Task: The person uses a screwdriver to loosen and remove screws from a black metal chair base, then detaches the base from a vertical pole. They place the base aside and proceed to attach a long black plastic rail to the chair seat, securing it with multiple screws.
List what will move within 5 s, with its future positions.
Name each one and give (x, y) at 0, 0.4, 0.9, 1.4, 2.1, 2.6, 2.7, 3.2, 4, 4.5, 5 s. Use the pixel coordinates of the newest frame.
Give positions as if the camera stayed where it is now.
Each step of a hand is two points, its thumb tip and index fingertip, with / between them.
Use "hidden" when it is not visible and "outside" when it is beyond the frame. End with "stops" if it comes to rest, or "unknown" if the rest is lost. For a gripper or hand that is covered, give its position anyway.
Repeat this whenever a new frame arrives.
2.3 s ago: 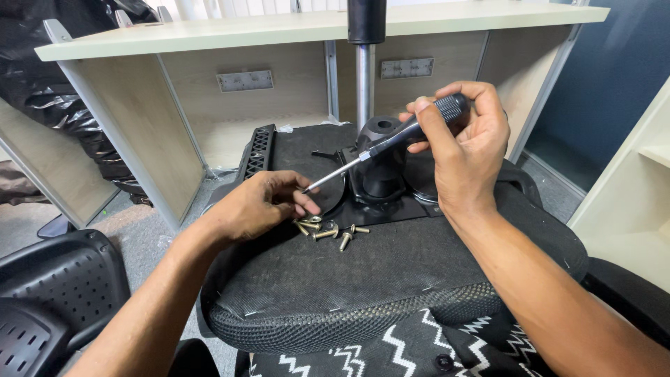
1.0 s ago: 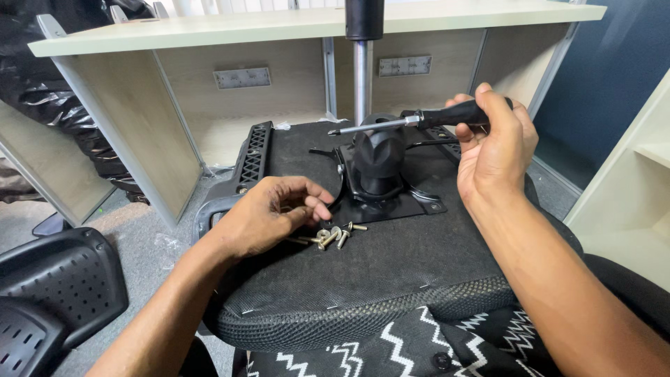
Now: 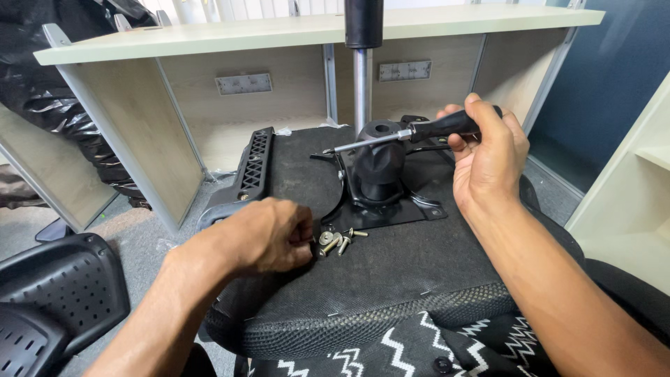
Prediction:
black-handled screwdriver: (417, 131) (416, 132) (415, 133) (419, 129) (448, 126) (456, 133) (454, 133) (449, 132) (467, 188) (453, 199) (457, 210)
black chair base with metal mounting plate and pole: (375, 170) (375, 170) (375, 170) (375, 170) (375, 170) (375, 170) (375, 170) (376, 167) (373, 158) (376, 155) (367, 155)
bunch of brass screws and washers: (335, 241) (335, 241) (337, 240) (353, 245) (357, 251) stops
left hand: (307, 255)/(293, 247) (308, 235)/(301, 226) (311, 244)/(320, 229) (329, 233)/(349, 209) (330, 132)/(331, 119) (354, 76)/(368, 86) (358, 76)/(372, 89) (356, 70)/(386, 100) (358, 37)/(368, 80) (361, 35)/(368, 80) (344, 34)/(352, 78)
right hand: (475, 99)/(473, 105) (473, 98)/(471, 106) (473, 99)/(472, 106) (477, 96)/(475, 101) (505, 107)/(497, 111) (503, 122)/(494, 124) (503, 122)/(493, 125) (503, 123)/(494, 126) (501, 132)/(491, 143) (465, 133)/(458, 145) (437, 146)/(438, 156)

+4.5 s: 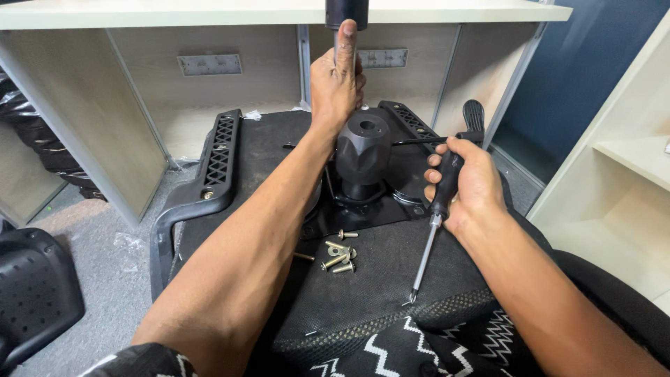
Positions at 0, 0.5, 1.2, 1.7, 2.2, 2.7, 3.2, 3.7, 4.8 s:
black-handled screwdriver: (440, 207) (443, 219) (433, 224) (409, 197) stops
black chair base with metal mounting plate and pole: (362, 162) (353, 163) (351, 163) (333, 154) (311, 144) (301, 133) (281, 122) (264, 115) (182, 95)
left hand: (347, 28)/(353, 77) (329, 25)/(336, 74) (332, 26)/(337, 77) (282, 11)/(302, 61) (230, 9)/(270, 49) (191, 9)/(239, 40) (146, 42)/(197, 41) (111, 57)/(181, 54) (152, 74)/(150, 69)
right hand: (452, 138)/(444, 150) (423, 150)/(423, 160) (393, 190)/(411, 162) (365, 138)/(374, 151) (338, 187)/(340, 127) (336, 151)/(323, 146) (305, 180)/(286, 168) (299, 170)/(287, 171) (243, 112)/(219, 29)

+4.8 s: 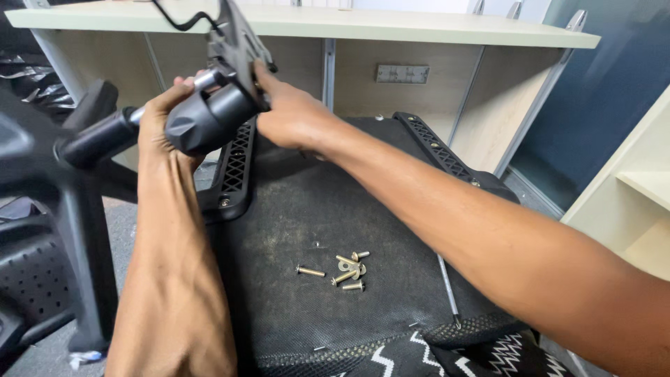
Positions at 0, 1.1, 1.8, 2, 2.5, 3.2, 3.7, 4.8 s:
black chair base with metal mounting plate and pole: (215, 105) (64, 159) (67, 193) (80, 197) (87, 207) (97, 229) (105, 228) (112, 230)
left hand: (187, 83)/(185, 78) (58, 170)/(80, 159) (101, 208)/(100, 204) (102, 211)/(106, 206) (121, 222)/(130, 212) (110, 216)/(143, 218) (94, 227)/(128, 227) (75, 219)/(119, 213)
right hand: (269, 123)/(253, 44) (150, 155)/(113, 117) (147, 179)/(101, 143) (152, 186)/(108, 151) (149, 195)/(130, 184) (151, 204)/(151, 201) (127, 222)/(151, 197) (116, 210)/(164, 206)

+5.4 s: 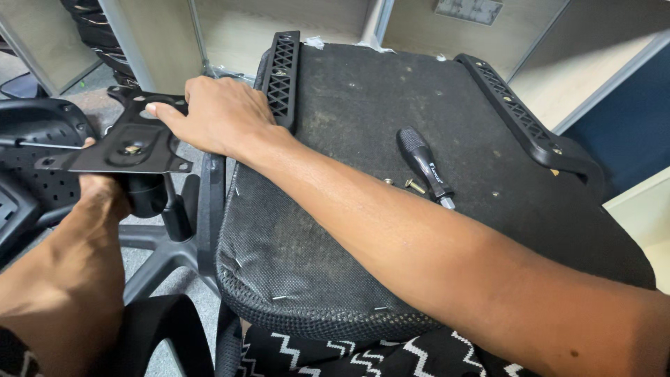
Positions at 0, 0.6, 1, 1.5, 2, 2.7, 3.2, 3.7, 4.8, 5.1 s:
black-handled screwdriver: (435, 182) (435, 182) (435, 182) (435, 182) (435, 182) (435, 182) (435, 182) (435, 182) (452, 131) (430, 102)
black chair base with metal mounting plate and pole: (138, 157) (127, 186) (122, 188) (120, 199) stops
black chair seat with armrests: (382, 168) (382, 168) (382, 168) (382, 168) (382, 168) (412, 200) (412, 208) (416, 201) (428, 212) (428, 212)
left hand: (90, 140)/(127, 136) (109, 159)/(129, 159) (97, 212)/(106, 215) (7, 169)/(9, 178) (187, 97)/(179, 104) (314, 127)/(277, 132) (312, 126)/(280, 131) (327, 123)/(286, 126) (373, 105)/(377, 101) (307, 80)/(313, 79)
right hand: (149, 111)/(200, 121) (148, 106)/(202, 123) (158, 97)/(205, 127) (180, 68)/(199, 88) (217, 53)/(208, 43) (354, 23)/(354, 14) (416, 32)/(412, 34) (421, 99)/(437, 132) (471, 77)/(446, 86) (477, 58)/(449, 69)

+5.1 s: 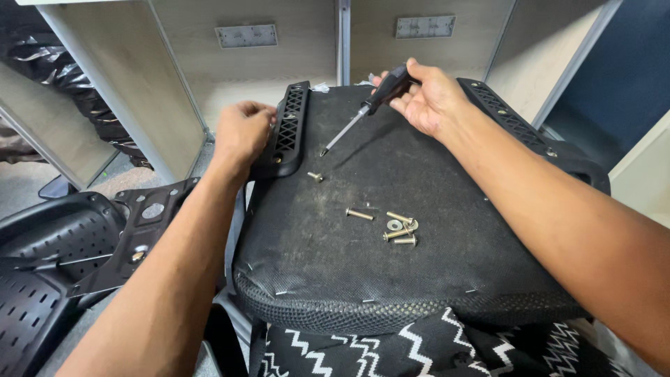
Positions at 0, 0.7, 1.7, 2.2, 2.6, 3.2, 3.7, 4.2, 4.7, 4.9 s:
black-handled screwdriver: (372, 105) (402, 99) (353, 94) (332, 75) (335, 83) (305, 79) (290, 80) (288, 71) (285, 76) (282, 78)
left hand: (271, 112)/(277, 110) (410, 197)/(401, 181) (309, 126)/(307, 118) (252, 145)/(249, 147) (301, 173)/(248, 154) (295, 171)/(256, 153) (295, 168)/(252, 146) stops
right hand: (413, 59)/(394, 74) (443, 68)/(422, 79) (381, 63)/(384, 66) (354, 39)/(365, 23) (354, 46)/(367, 29) (311, 35)/(317, 24) (291, 36)/(285, 36) (281, 31)/(283, 26) (281, 37)/(281, 35) (281, 36)/(273, 37)

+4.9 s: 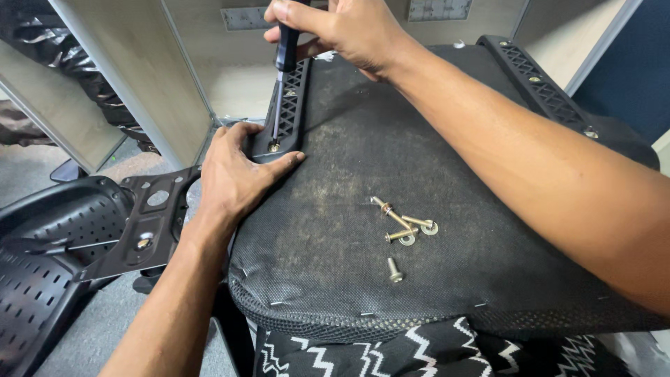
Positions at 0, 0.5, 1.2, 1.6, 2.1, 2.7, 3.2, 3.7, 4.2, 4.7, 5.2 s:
black-handled screwdriver: (285, 61) (289, 58) (283, 58) (279, 59) (279, 60) (282, 56) (279, 51) (269, 52) (269, 51) (273, 56) (257, 51)
left hand: (297, 159)/(257, 132) (296, 159)/(259, 132) (296, 160)/(253, 128) (296, 158)/(254, 115) (273, 122)/(288, 113) (279, 119)/(289, 109) (280, 120)/(290, 109) (275, 120)/(289, 112) (279, 121)/(289, 116) (281, 124)/(290, 119) (277, 125)/(284, 122)
right hand: (284, 13)/(276, 14) (287, 10)/(290, 3) (278, 8)/(276, 8) (271, 9)/(267, 9) (265, 9)/(260, 11) (274, 8)/(265, 4) (257, 16)/outside (238, 1)/outside outside outside outside

